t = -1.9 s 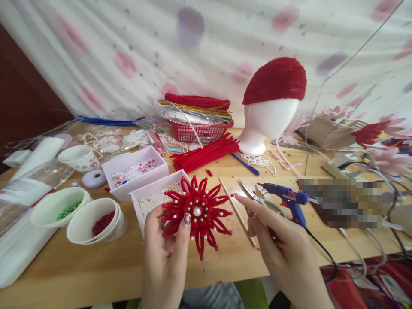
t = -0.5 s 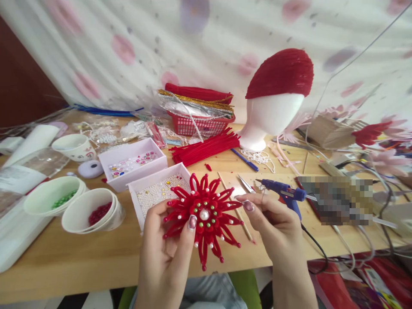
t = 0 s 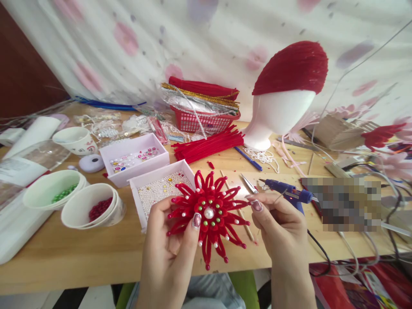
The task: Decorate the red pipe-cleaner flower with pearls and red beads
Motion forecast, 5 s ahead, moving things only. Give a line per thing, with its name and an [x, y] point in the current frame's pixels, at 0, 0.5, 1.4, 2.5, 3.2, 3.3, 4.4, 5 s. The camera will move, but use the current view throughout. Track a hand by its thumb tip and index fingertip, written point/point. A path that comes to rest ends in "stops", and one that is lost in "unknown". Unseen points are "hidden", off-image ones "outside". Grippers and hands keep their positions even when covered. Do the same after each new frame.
red pipe-cleaner flower: [208, 215] [206, 214] [204, 217] [200, 214] [203, 213] [202, 213] [197, 213] [199, 214]
left hand: [196, 210]/[184, 202] [193, 211]/[179, 203] [193, 222]/[184, 207] [193, 222]/[184, 203] [195, 223]/[180, 206] [194, 222]/[178, 206] [194, 222]/[172, 210] [191, 220]/[170, 210]
right hand: [250, 201]/[245, 201] [243, 199]/[240, 200] [234, 205]/[227, 200] [228, 209]/[221, 211] [231, 205]/[230, 197] [233, 205]/[232, 197] [234, 201]/[231, 206] [244, 207]/[240, 211]

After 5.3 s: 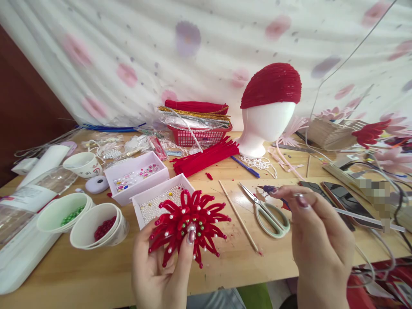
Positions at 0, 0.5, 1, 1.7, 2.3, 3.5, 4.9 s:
red pipe-cleaner flower: [189, 225] [200, 230] [204, 236] [210, 235] [216, 240] [219, 259] [216, 250]
left hand: [187, 232]/[161, 221] [196, 233]/[176, 222] [199, 242]/[189, 224] [203, 240]/[193, 225] [211, 244]/[201, 225] [217, 251]/[204, 230] [214, 246]/[205, 227]
right hand: [291, 203]/[278, 209] [240, 206]/[231, 197] [229, 212]/[223, 221] [237, 211]/[227, 214] [235, 207]/[224, 207] unknown

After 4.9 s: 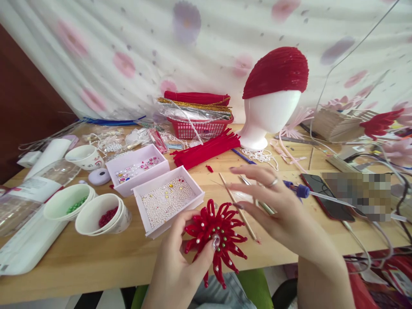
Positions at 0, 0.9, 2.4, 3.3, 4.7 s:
red pipe-cleaner flower: [214, 238] [207, 233] [203, 247] outside outside
left hand: [212, 234]/[204, 217] [206, 226]/[191, 209] [205, 250]/[176, 219] outside/[165, 263] outside/[195, 284]
right hand: [244, 196]/[229, 194] [270, 187]/[298, 154] [241, 235]/[230, 231] [279, 304]/[256, 288] outside/[254, 288]

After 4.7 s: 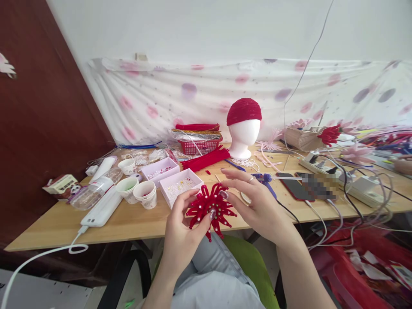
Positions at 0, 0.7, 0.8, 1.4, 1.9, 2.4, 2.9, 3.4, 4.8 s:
red pipe-cleaner flower: [210, 209] [209, 216] [207, 215] [201, 211] [203, 214] [205, 212] [202, 201] [210, 205] [194, 183]
left hand: [209, 209]/[198, 191] [209, 213]/[197, 197] [207, 211]/[195, 196] [204, 210]/[192, 193] [205, 213]/[193, 194] [206, 215]/[197, 195] [201, 198]/[190, 187] [185, 194]/[199, 189] [183, 174]/[187, 175]
right hand: [229, 192]/[218, 187] [246, 173]/[244, 177] [257, 166]/[256, 178] [212, 199]/[208, 195] [217, 196]/[212, 200] [219, 194]/[215, 200] [233, 187]/[225, 189] [218, 207]/[219, 198] [207, 169]/[198, 174]

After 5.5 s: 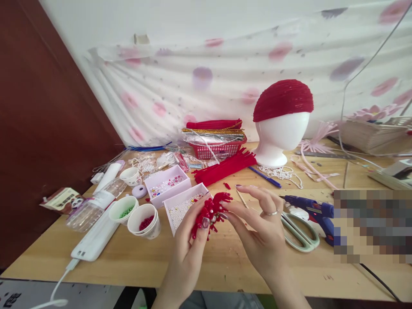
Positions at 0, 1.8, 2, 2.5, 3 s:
red pipe-cleaner flower: [210, 214] hidden [211, 270] [214, 255] [220, 261]
right hand: [231, 205]/[223, 205] [257, 225]/[256, 229] [255, 223]/[252, 227] [242, 235]/[237, 235] [213, 200]/[205, 196]

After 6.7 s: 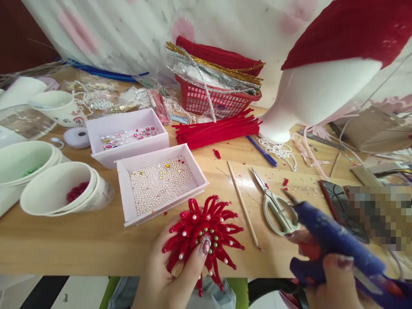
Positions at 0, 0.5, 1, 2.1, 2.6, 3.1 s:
blue hot glue gun: hidden [325, 225] [234, 213] stops
left hand: [200, 238]/[192, 224] [198, 240]/[201, 220] [196, 252]/[203, 220] [196, 264]/[208, 235] stops

